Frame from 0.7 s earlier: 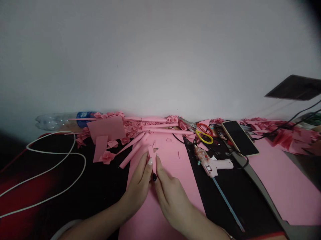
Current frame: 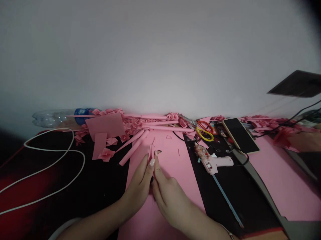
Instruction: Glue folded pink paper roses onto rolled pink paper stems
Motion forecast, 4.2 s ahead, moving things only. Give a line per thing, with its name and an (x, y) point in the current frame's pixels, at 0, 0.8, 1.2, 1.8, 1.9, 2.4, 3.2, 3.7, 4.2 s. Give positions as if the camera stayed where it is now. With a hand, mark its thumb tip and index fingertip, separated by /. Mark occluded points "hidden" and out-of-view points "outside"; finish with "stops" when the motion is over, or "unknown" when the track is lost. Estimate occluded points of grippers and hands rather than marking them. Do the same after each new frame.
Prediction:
pink hot glue gun: (209, 161) (210, 162) (211, 157) (192, 153) (190, 158) (186, 163) (186, 162) (189, 157) (187, 161)
pair of rolled pink paper stems: (152, 159) (151, 169) (154, 171) (157, 166) stops
left hand: (154, 160)/(155, 153) (158, 154)/(158, 172) (163, 157)/(156, 180) (166, 162)/(162, 175) (165, 162)/(163, 172) (165, 164)/(163, 172) (165, 164)/(164, 170) stops
right hand: (153, 182)/(152, 155) (226, 165)/(212, 149) (217, 163)/(209, 154) (188, 160)/(185, 158) (186, 166)/(185, 167) (184, 169)/(187, 173) (185, 169)/(186, 172) (186, 164)/(188, 170) (185, 167)/(184, 169)

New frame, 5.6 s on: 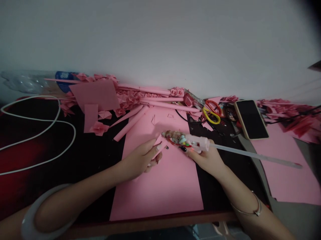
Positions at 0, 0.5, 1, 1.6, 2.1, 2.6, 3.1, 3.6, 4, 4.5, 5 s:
right hand: (186, 148)/(187, 151) (183, 152)/(186, 154) (183, 150)/(185, 153) (184, 151)/(185, 156) (184, 150)/(188, 156) (186, 147)/(187, 149) (184, 145)/(186, 148) (186, 145)/(183, 144) (182, 149)/(180, 146) (183, 149)/(183, 152) (185, 148)/(184, 153)

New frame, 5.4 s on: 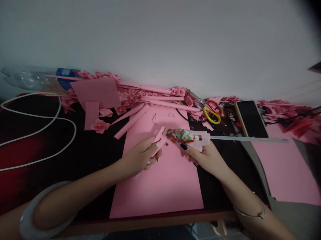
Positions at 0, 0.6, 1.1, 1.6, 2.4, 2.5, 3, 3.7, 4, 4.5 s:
left hand: (165, 141)/(164, 147) (164, 142)/(163, 147) (161, 144)/(162, 149) (166, 143)/(165, 147) (166, 142)/(164, 148) (164, 144)/(164, 149) (165, 143)/(160, 153) (165, 142)/(161, 152) (165, 143)/(161, 153) (164, 144)/(164, 147)
right hand: (185, 147)/(186, 152) (186, 146)/(187, 154) (186, 144)/(189, 155) (186, 146)/(188, 155) (185, 147)/(183, 146) (186, 146)/(186, 147) (185, 148)/(182, 147) (184, 149)/(183, 150) (184, 149)/(182, 148) (185, 147)/(181, 141)

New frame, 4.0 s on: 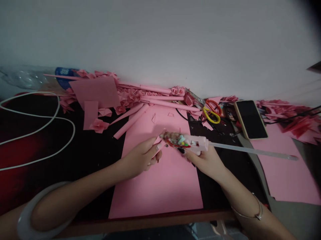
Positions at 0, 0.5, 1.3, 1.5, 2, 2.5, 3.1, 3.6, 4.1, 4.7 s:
pink hot glue gun: (186, 141) (188, 139) (187, 141) (188, 139) stops
left hand: (164, 143)/(160, 153) (164, 143)/(164, 146) (165, 142)/(164, 147) (165, 144)/(163, 147) (164, 144)/(163, 147) (164, 144)/(163, 149) stops
right hand: (184, 149)/(182, 148) (185, 147)/(181, 141) (183, 149)/(178, 145) (183, 148)/(178, 142) (185, 146)/(181, 139) (184, 145)/(182, 142) (186, 145)/(184, 143) (185, 145)/(182, 138) (185, 146)/(184, 146) (185, 147)/(187, 150)

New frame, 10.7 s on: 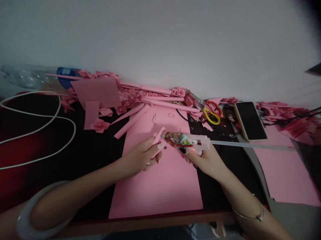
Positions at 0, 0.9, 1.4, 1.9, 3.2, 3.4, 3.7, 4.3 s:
left hand: (165, 143)/(165, 145) (166, 144)/(160, 150) (163, 144)/(161, 149) (164, 143)/(160, 149) (165, 144)/(162, 148) stops
right hand: (183, 149)/(179, 146) (185, 149)/(183, 148) (187, 146)/(187, 147) (182, 152)/(178, 141) (181, 152)/(179, 148) (182, 150)/(182, 153) (182, 150)/(182, 152) (183, 150)/(181, 149)

